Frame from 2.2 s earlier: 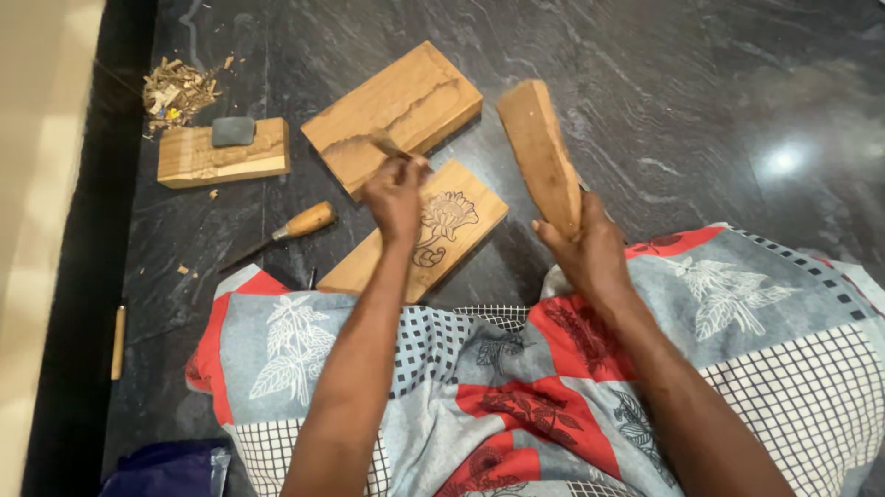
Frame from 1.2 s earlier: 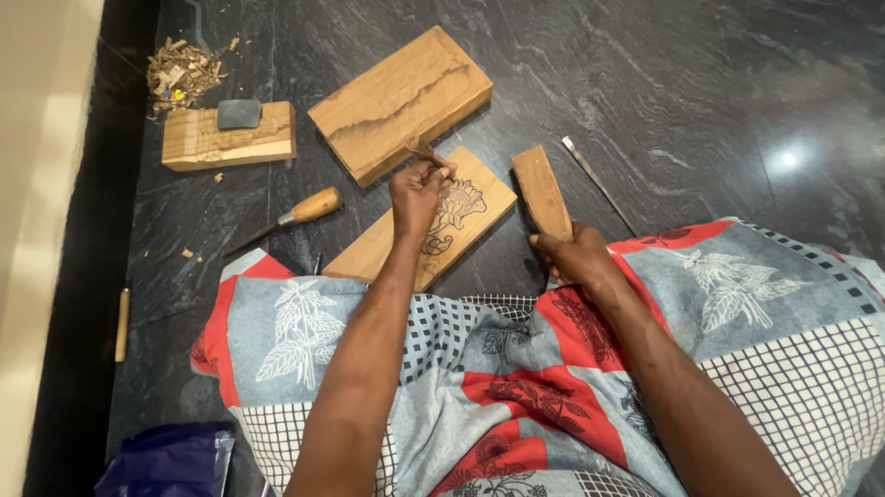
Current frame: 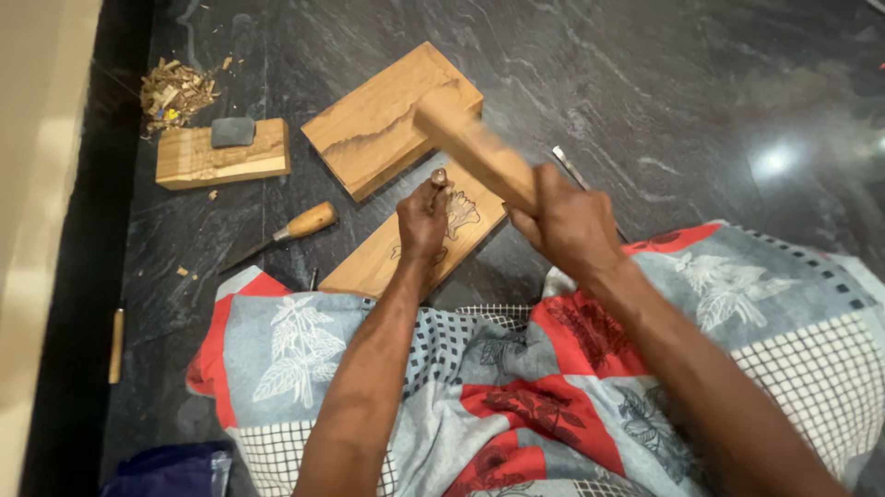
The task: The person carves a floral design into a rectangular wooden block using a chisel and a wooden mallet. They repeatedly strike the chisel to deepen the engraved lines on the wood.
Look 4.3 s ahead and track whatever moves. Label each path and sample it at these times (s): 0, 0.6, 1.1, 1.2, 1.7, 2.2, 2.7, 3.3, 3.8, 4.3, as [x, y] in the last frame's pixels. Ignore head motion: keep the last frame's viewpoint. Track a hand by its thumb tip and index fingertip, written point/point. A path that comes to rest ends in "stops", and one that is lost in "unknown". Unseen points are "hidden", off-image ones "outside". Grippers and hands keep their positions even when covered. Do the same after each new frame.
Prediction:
wooden mallet: [491, 160] [563, 140] [551, 147] [553, 143] [507, 150] [552, 131] [599, 103] [535, 148] [531, 150] [528, 151]
small carving chisel: [436, 188] [424, 176] [422, 176] [422, 175] [437, 182] [419, 177] [445, 185] [420, 175] [419, 173] [428, 168]
left hand: [447, 191]/[450, 182] [438, 185]/[442, 181] [436, 182]/[440, 178] [437, 183]/[441, 177] [442, 191]/[445, 184] [434, 183]/[437, 181] [447, 190]/[448, 173] [433, 182]/[431, 180] [436, 179]/[436, 179] [441, 178]/[440, 180]
right hand: [509, 206]/[535, 171] [547, 204]/[575, 201] [539, 207]/[570, 204] [538, 205]/[571, 199] [517, 209]/[547, 186] [543, 199]/[577, 187] [549, 190]/[599, 176] [535, 213]/[576, 198] stops

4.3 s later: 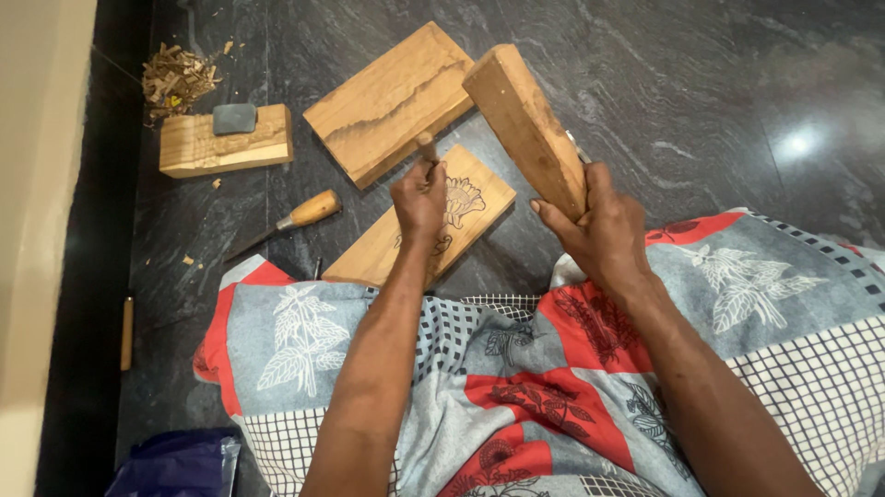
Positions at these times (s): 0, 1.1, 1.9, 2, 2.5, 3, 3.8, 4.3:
wooden mallet: [532, 137] [554, 117] [549, 179] [547, 187] [544, 184] [543, 184] [509, 135] [548, 192]
small carving chisel: [430, 155] [424, 151] [418, 152] [414, 152] [419, 153] [425, 152] [454, 161] [396, 154]
left hand: [443, 164]/[442, 166] [439, 166]/[433, 162] [426, 163]/[425, 160] [427, 159]/[429, 160] [429, 161]/[436, 160] [434, 163]/[441, 158] [450, 174]/[452, 158] [411, 163]/[412, 155]
right hand: [537, 206]/[578, 184] [549, 187]/[592, 179] [541, 217]/[560, 217] [537, 220]/[554, 222] [535, 221]/[551, 223] [534, 222]/[550, 222] [511, 199]/[550, 181] [537, 223]/[551, 236]

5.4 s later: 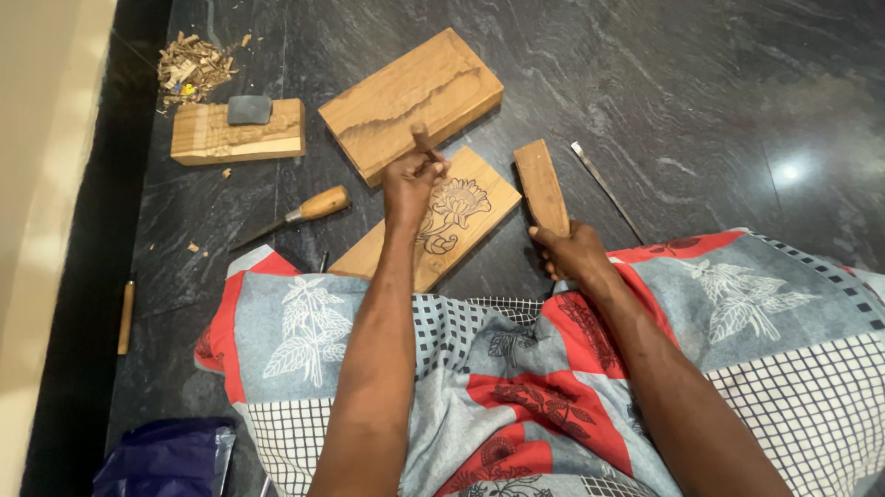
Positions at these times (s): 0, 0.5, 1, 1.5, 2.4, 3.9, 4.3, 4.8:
wooden mallet: [545, 199] [544, 200] [542, 201] [542, 198] [550, 149] [544, 156] [542, 158] [546, 122]
small carving chisel: [430, 149] [434, 150] [437, 150] [436, 146] [416, 147] [430, 153] [433, 152] [449, 161]
left hand: [437, 163]/[442, 158] [444, 166]/[447, 160] [443, 166]/[451, 161] [441, 163]/[450, 159] [432, 156]/[437, 151] [441, 162]/[447, 160] [444, 161]/[450, 160] [454, 169]/[457, 160]
right hand: [534, 229]/[544, 240] [531, 234]/[544, 242] [530, 234]/[543, 241] [531, 234]/[544, 241] [543, 210]/[579, 201] [541, 215]/[574, 205] [539, 216]/[573, 205] [541, 196]/[581, 172]

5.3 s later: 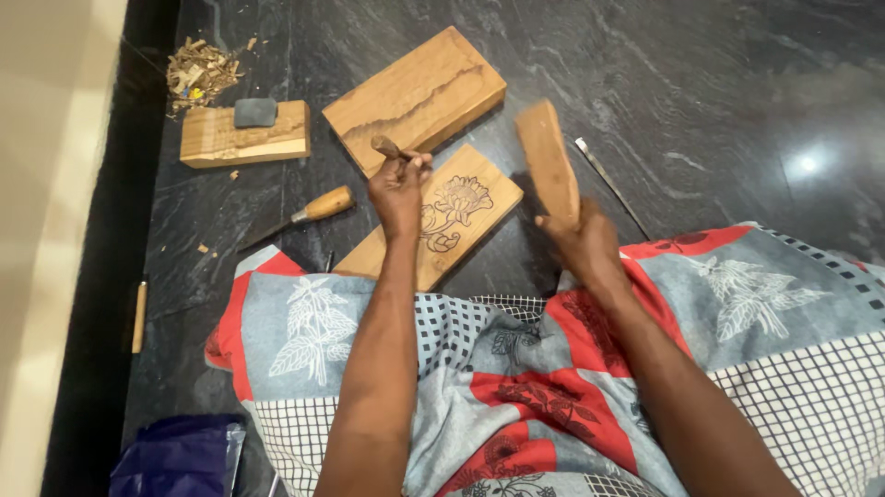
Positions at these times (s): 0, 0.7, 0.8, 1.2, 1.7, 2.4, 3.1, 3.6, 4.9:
wooden mallet: [552, 173] [545, 200] [544, 200] [544, 200] [544, 201] [544, 201] [542, 199] [541, 197] [541, 171]
small carving chisel: [400, 155] [418, 155] [422, 156] [427, 160] [420, 157] [422, 160] [450, 166] [427, 156] [445, 168]
left hand: [420, 159]/[425, 155] [433, 168]/[437, 163] [434, 168]/[438, 164] [436, 173]/[440, 169] [437, 164]/[441, 170] [436, 168]/[438, 166] [453, 172]/[448, 171] [440, 165]/[438, 167] [448, 173]/[447, 168]
right hand: [541, 219]/[570, 214] [532, 232]/[540, 240] [531, 233]/[540, 241] [531, 233]/[539, 242] [530, 233]/[539, 241] [530, 233]/[538, 239] [529, 232]/[537, 241] [528, 231]/[536, 237] [535, 217]/[560, 207]

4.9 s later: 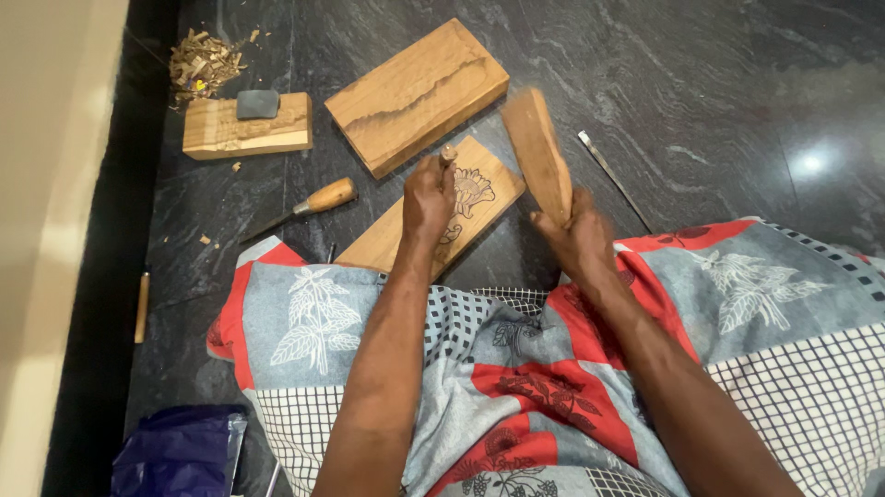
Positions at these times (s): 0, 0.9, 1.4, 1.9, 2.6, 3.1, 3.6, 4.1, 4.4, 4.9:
wooden mallet: [542, 164] [553, 199] [549, 197] [553, 137] [553, 203] [546, 203] [545, 204] [545, 203] [545, 201] [478, 137]
small carving chisel: [447, 162] [422, 154] [423, 155] [454, 167] [410, 157] [421, 159] [424, 152] [424, 150] [433, 151] [445, 155]
left hand: [450, 167]/[449, 162] [435, 160]/[438, 163] [437, 160]/[436, 167] [458, 173]/[453, 170] [423, 162]/[426, 158] [435, 170]/[438, 169] [438, 165]/[438, 169] [438, 164]/[436, 165] [440, 164]/[438, 161] [440, 167]/[444, 171]
right hand: [535, 211]/[561, 201] [542, 234]/[553, 241] [539, 233]/[551, 236] [541, 208]/[580, 191] [540, 231]/[547, 240] [534, 234]/[540, 241] [534, 235]/[540, 242] [533, 236]/[540, 242] [532, 232]/[540, 239] [507, 177]/[537, 153]

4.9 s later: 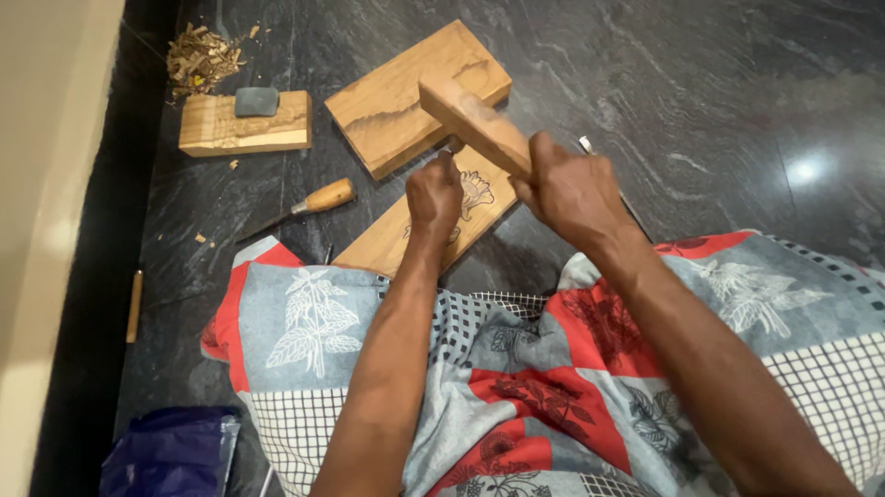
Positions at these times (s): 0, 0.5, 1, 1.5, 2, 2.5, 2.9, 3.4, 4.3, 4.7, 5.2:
wooden mallet: [487, 133] [564, 195] [557, 192] [554, 193] [586, 134] [528, 80] [573, 161] [557, 190] [614, 80] [568, 95] [583, 138]
small carving chisel: [451, 150] [418, 148] [423, 142] [424, 141] [444, 143] [454, 136] [413, 139] [431, 129] [455, 133] [432, 135] [423, 133]
left hand: [446, 163]/[449, 167] [434, 161]/[435, 163] [439, 156]/[438, 155] [441, 157]/[437, 156] [452, 157]/[443, 152] [451, 156]/[446, 152] [431, 152]/[428, 149] [446, 151]/[445, 151] [457, 158]/[454, 136] [440, 157]/[440, 151] [439, 153]/[439, 155]
right hand: [515, 174]/[546, 150] [555, 227]/[563, 238] [547, 224]/[557, 235] [545, 227]/[558, 234] [564, 185]/[575, 185] [556, 156]/[576, 120] [566, 221]/[578, 202] [546, 235]/[557, 229] [574, 148]/[607, 128] [569, 174]/[597, 141] [575, 205]/[597, 178]

